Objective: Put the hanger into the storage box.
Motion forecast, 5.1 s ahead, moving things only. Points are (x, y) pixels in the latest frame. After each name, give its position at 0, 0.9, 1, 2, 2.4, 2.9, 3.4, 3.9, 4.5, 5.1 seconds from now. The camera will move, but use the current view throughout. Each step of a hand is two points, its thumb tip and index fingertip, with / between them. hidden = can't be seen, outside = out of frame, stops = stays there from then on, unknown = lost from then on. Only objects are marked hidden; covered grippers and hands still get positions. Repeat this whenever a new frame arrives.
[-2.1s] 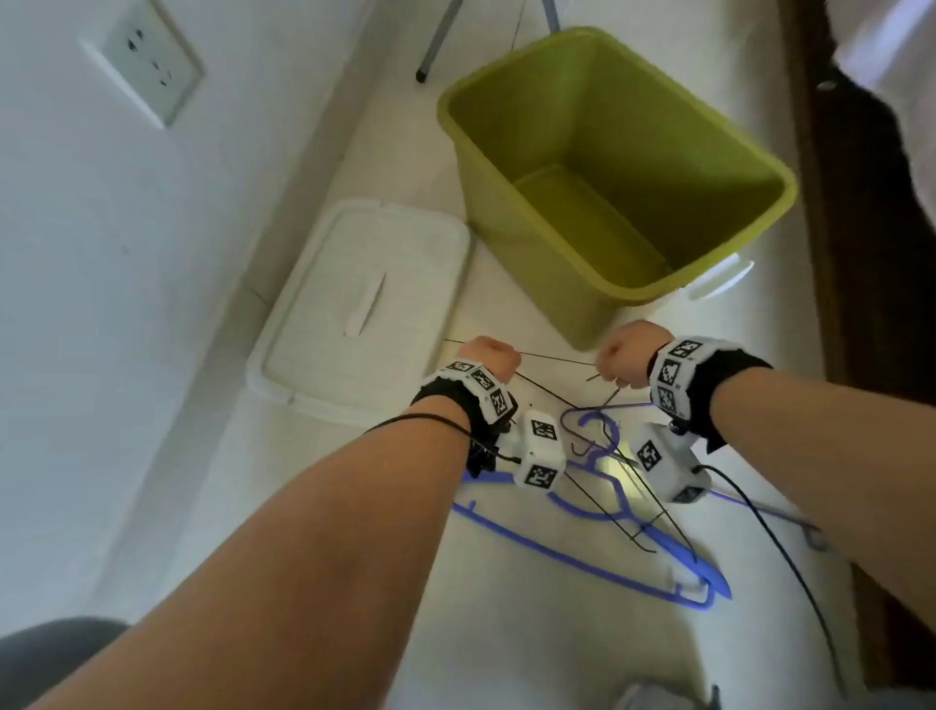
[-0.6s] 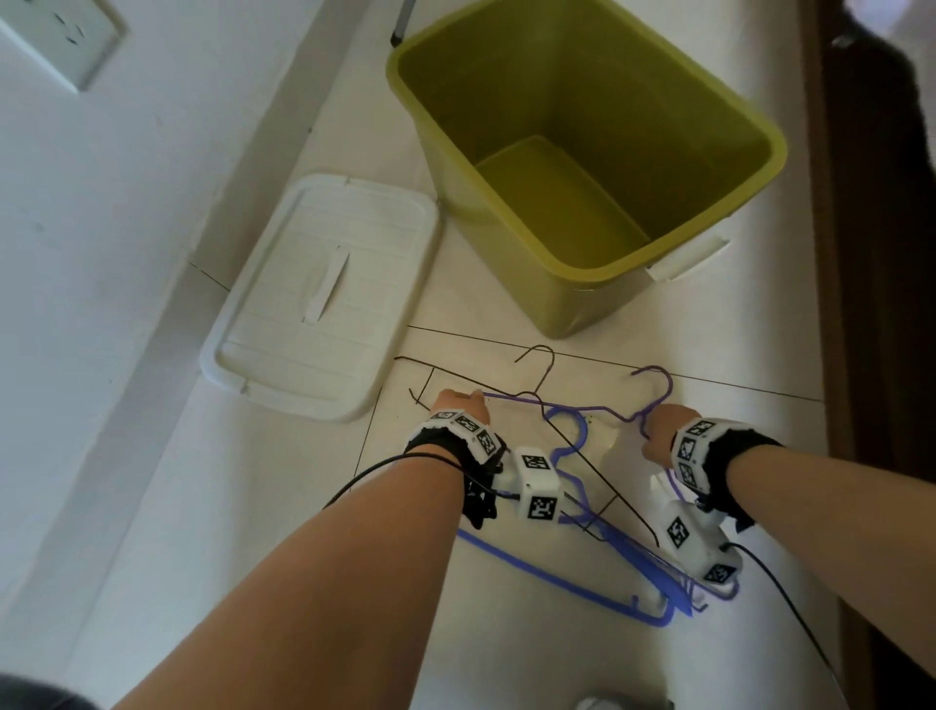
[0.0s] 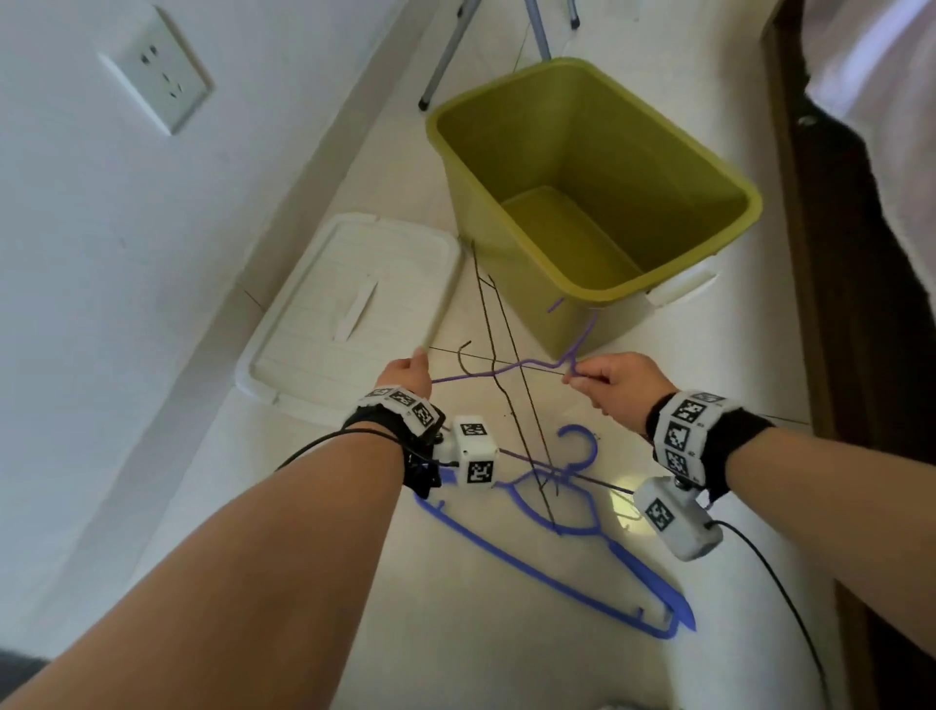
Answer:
black wire hanger: (509, 384) (419, 412) (406, 399) (433, 178) (488, 96) (510, 161) (501, 172) (511, 176) (539, 174) (554, 192)
thin purple hanger: (548, 410) (507, 407) (511, 391) (553, 115) (602, 83) (591, 159) (564, 197) (540, 214) stops
left hand: (418, 344)/(415, 367) (419, 354)/(424, 371) (399, 354)/(400, 366) (410, 123)/(423, 128) (462, 58)/(480, 63) (523, 130)/(489, 131) (529, 153)/(474, 148) (561, 127)/(476, 157) (574, 77)/(499, 141) (489, 162)/(488, 183)
right hand: (572, 377)/(563, 377) (517, 373)/(517, 369) (517, 358)/(521, 358) (589, 64)/(580, 110) (642, 36)/(626, 56) (624, 140)/(613, 139) (611, 186)/(622, 183) (545, 246)/(526, 225) (557, 208)/(551, 222) (595, 216)/(610, 206)

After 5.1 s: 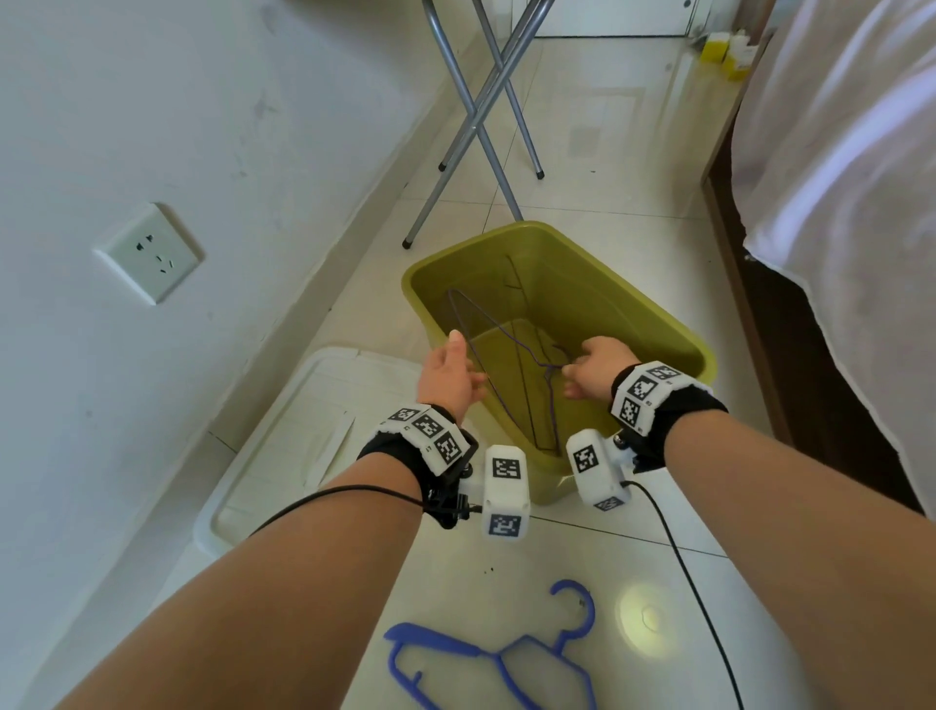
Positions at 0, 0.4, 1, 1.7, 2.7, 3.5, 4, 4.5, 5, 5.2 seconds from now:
blue plastic hanger: (526, 676) (526, 676) (526, 676) outside (393, 538) (386, 350) (509, 297) (528, 332) (517, 343) (517, 342)
left hand: (456, 334)/(458, 344) (439, 445)/(439, 452) (467, 581)/(476, 602) (431, 665)/(429, 672) (313, 505)/(276, 532) (338, 388)/(364, 393) (458, 369)/(460, 352) (473, 384)/(483, 375) (466, 388)/(476, 385) (436, 413)/(440, 404)
right hand: (562, 373)/(577, 359) (546, 411)/(546, 407) (539, 582)/(533, 568) (576, 604)/(569, 588) (469, 465)/(465, 463) (447, 441)/(453, 424) (546, 364)/(537, 369) (562, 379)/(568, 394) (563, 407)/(572, 406) (538, 398)/(549, 385)

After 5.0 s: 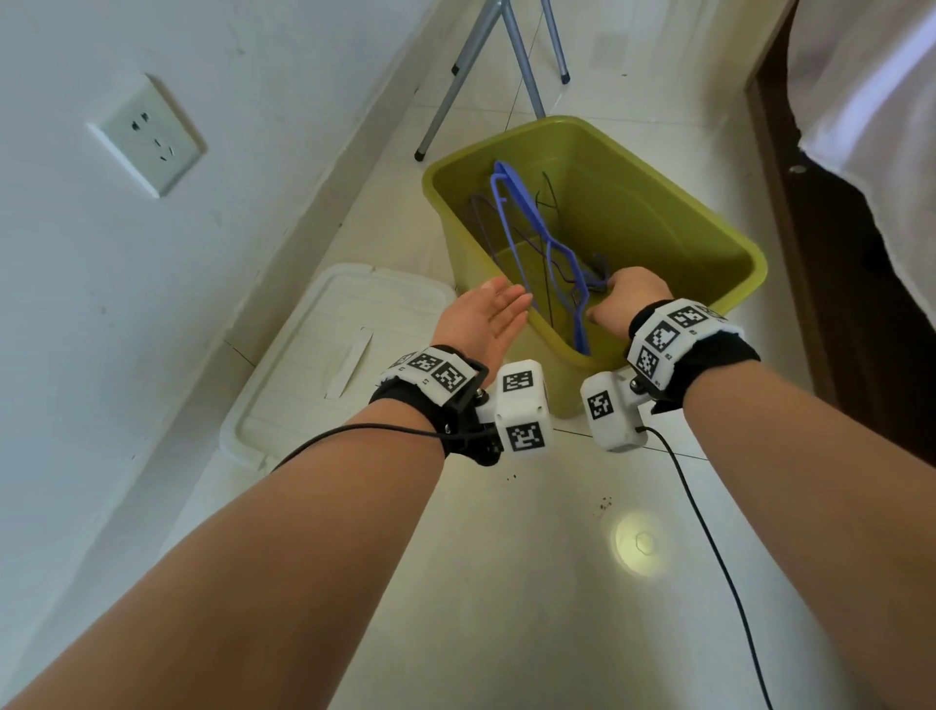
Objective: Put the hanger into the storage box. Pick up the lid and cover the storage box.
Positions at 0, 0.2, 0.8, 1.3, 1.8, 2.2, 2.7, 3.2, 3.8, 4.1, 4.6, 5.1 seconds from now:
blue plastic hanger: (544, 252) (544, 250) (532, 228) (532, 228) (532, 228) (532, 228) (532, 228) (532, 228) hidden hidden hidden hidden
white plastic lid: (345, 365) (345, 365) (345, 365) (345, 365) (345, 365) (332, 351) (332, 328) (361, 253) (531, 198) (566, 207) (583, 221) (581, 225)
left hand: (498, 284)/(507, 285) (464, 313)/(467, 307) (316, 411)/(321, 411) (280, 475)/(279, 477) (277, 480)/(261, 486) (303, 497)/(287, 497) (262, 418)/(258, 446) (260, 334)/(255, 394) (450, 283)/(435, 308) (506, 276)/(481, 301) (542, 279)/(513, 306) (543, 283)/(545, 320)
right hand: (596, 312)/(605, 312) (572, 300)/(583, 289) (403, 374)/(414, 351) (385, 424)/(408, 415) (389, 417)/(398, 434) (381, 394)/(401, 392) (387, 376)/(402, 360) (469, 308)/(479, 282) (674, 248)/(688, 250) (724, 258)/(751, 251) (746, 258)/(777, 254) (743, 263)/(765, 264)

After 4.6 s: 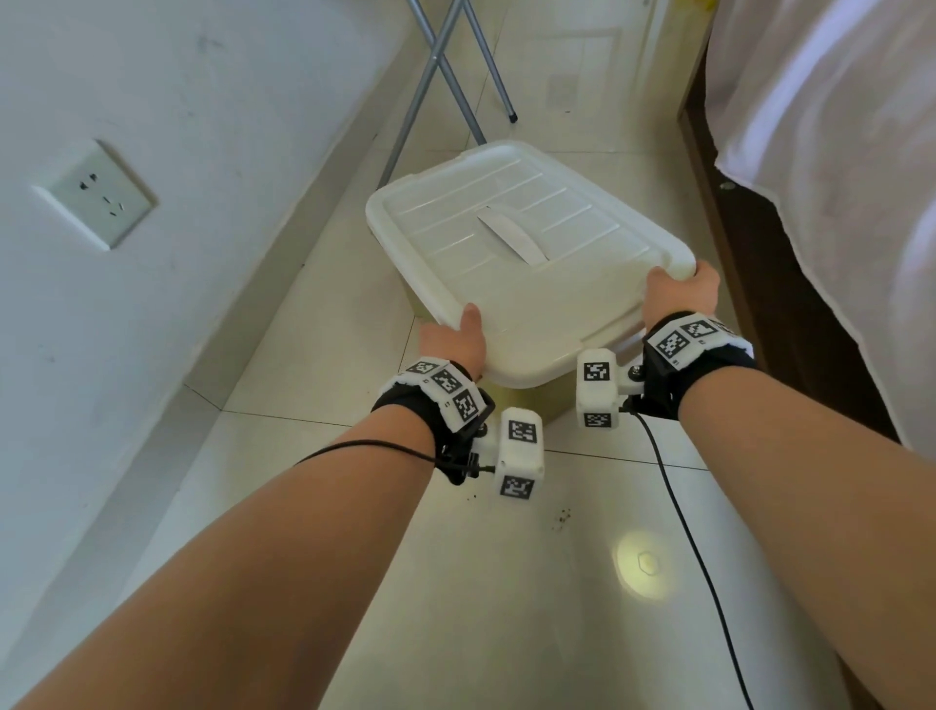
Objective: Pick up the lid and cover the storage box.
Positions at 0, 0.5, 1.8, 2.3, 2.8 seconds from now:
white plastic lid: (518, 246) (516, 249) (390, 323) stops
green storage box: (534, 392) (534, 392) (391, 450) stops
left hand: (473, 301)/(454, 329) (476, 305)/(481, 339) (228, 357)/(219, 388) (228, 367)/(222, 388) (215, 366)/(222, 380)
right hand: (660, 269)/(691, 263) (658, 273)/(684, 273) (520, 325)/(538, 297) (513, 313)/(557, 313) (529, 310)/(546, 291)

